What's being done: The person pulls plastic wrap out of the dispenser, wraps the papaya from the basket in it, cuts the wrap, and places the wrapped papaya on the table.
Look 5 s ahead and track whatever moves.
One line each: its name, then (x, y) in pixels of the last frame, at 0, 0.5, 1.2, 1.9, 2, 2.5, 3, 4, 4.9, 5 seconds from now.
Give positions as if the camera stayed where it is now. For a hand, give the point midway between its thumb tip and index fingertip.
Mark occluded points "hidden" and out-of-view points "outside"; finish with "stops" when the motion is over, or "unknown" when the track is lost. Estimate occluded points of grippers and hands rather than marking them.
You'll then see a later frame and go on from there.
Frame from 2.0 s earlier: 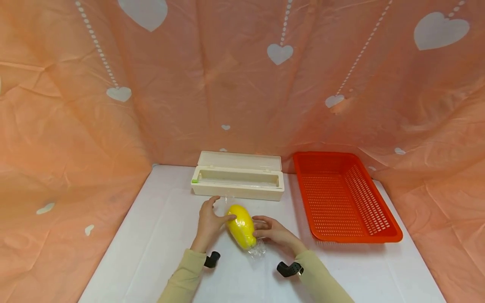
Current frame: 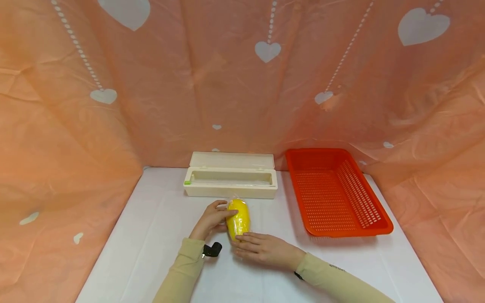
left hand: (230, 208) (231, 207) (230, 208) (229, 206) (229, 208) (229, 213) (227, 213) (227, 214) (234, 198) (232, 199)
right hand: (240, 253) (243, 244) (231, 233) (232, 219) (233, 218) (235, 218) (236, 217) (242, 221) (243, 219) (244, 218)

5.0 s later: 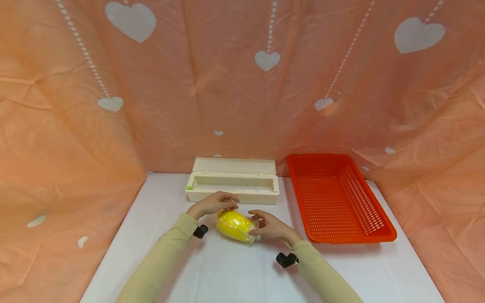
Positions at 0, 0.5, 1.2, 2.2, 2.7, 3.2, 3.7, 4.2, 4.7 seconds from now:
left hand: (234, 204) (227, 216) (233, 220) (235, 219) (235, 218) (235, 219) (235, 218) (234, 219) (229, 208)
right hand: (246, 223) (248, 217) (249, 208) (249, 218) (235, 255) (239, 256) (238, 245) (240, 235) (242, 231)

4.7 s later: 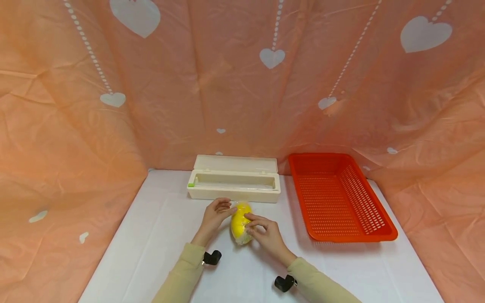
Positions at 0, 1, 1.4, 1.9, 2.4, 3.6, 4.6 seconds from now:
left hand: (230, 206) (239, 225) (239, 221) (239, 220) (239, 219) stops
right hand: (243, 229) (246, 222) (247, 221) (245, 217) (247, 215) (240, 215) (240, 213)

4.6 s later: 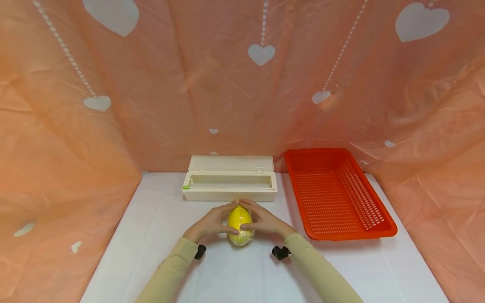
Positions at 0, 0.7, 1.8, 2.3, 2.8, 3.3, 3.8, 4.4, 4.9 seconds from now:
right hand: (236, 215) (250, 206) (243, 218) (249, 215) stops

